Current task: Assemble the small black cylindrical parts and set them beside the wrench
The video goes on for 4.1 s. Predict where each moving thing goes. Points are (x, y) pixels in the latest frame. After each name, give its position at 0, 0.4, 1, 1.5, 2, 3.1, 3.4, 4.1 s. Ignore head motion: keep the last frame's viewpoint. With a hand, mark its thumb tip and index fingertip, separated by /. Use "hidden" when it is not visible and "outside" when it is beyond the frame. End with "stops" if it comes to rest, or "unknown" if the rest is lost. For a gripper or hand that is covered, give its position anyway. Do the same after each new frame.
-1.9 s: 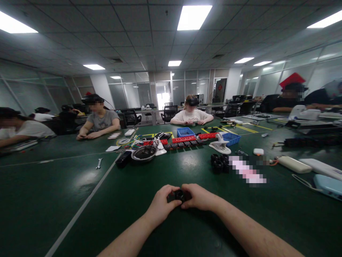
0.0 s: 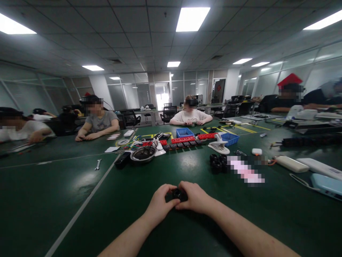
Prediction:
right hand: (177, 209)/(179, 192) (181, 208)/(181, 197) (183, 206)/(180, 199) (178, 210)/(178, 193) (176, 204)/(181, 195) (182, 205)/(180, 197) (176, 208)/(179, 194) (179, 212)/(176, 195)

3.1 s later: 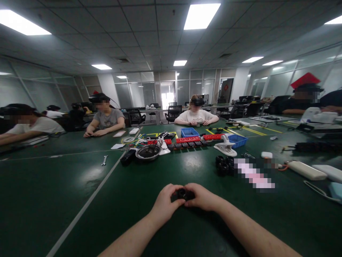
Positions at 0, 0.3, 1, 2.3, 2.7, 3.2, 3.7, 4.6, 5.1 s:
right hand: (186, 206)/(185, 197) (180, 209)/(183, 194) (183, 213)/(181, 195) (183, 213)/(182, 195) (179, 205)/(185, 198) (185, 208)/(184, 197) (180, 208)/(180, 193) (184, 205)/(181, 196) (177, 205)/(185, 193)

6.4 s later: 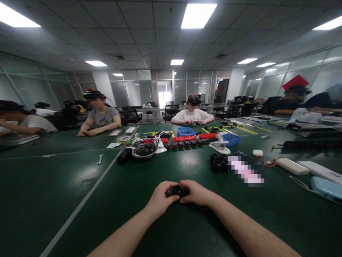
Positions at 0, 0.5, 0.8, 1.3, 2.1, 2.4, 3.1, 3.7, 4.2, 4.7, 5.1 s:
right hand: (181, 203)/(181, 193) (177, 203)/(176, 187) (179, 201)/(181, 194) (182, 201)/(177, 189) (182, 200)/(177, 190) (178, 199)/(182, 193) (182, 198)/(179, 192) (182, 202)/(176, 189) (174, 200)/(180, 190) (179, 202)/(181, 194) (176, 203)/(176, 185)

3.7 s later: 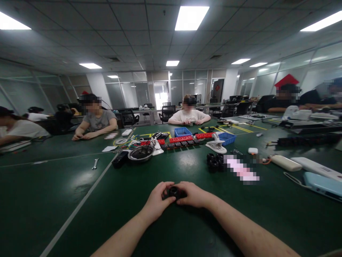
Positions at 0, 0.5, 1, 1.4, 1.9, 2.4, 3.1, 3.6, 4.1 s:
black ring-shaped cap nut: (177, 193) (176, 193) (177, 194) (177, 193) (177, 193) (176, 195) (175, 192) (184, 183) (185, 184)
left hand: (173, 198)/(175, 186) (174, 197)/(173, 189) (175, 199)/(176, 188) (172, 197)/(174, 186) (174, 197)/(174, 189) (174, 200)/(176, 188) (175, 201)/(173, 195) (173, 199)/(168, 192) (169, 204)/(166, 197)
right hand: (178, 205)/(173, 192) (171, 203)/(177, 192) (176, 205)/(178, 196) (173, 206)/(172, 188) (173, 204)/(176, 192) (178, 206)/(178, 198) (169, 197)/(171, 190) (181, 190)/(183, 180) (172, 207)/(174, 195)

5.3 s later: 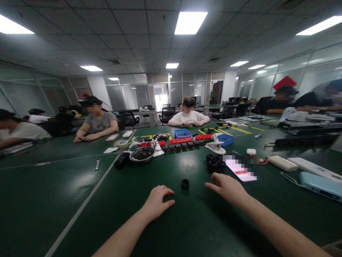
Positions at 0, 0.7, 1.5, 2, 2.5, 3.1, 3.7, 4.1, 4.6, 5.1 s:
black ring-shaped cap nut: (185, 184) (212, 166) hidden hidden hidden hidden hidden hidden hidden hidden
black cylindrical connector: hidden hidden hidden hidden hidden (192, 159) (195, 162) (203, 158) hidden hidden
left hand: (175, 201)/(174, 194) (170, 197)/(168, 185) (170, 196)/(169, 185) (171, 196)/(168, 185) (170, 197)/(168, 185) (168, 193)/(165, 180) stops
right hand: (206, 184)/(211, 182) (213, 174)/(211, 168) (221, 168)/(222, 163) (224, 161)/(227, 166) (209, 152)/(210, 147) (190, 155)/(192, 154) (191, 168)/(194, 159) (197, 157)/(201, 155) (200, 155)/(200, 155) (203, 151)/(203, 151)

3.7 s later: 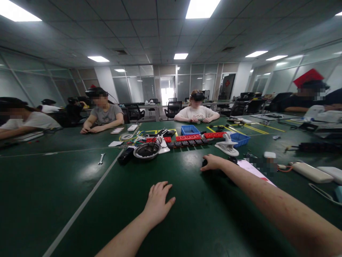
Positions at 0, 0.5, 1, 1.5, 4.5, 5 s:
black cylindrical connector: (205, 163) (214, 160) hidden hidden hidden hidden
right hand: (201, 170)/(203, 160) (208, 158)/(212, 156) (211, 156)/(210, 156) (214, 152)/(214, 151) (219, 147)/(220, 146) (220, 157)/(217, 152)

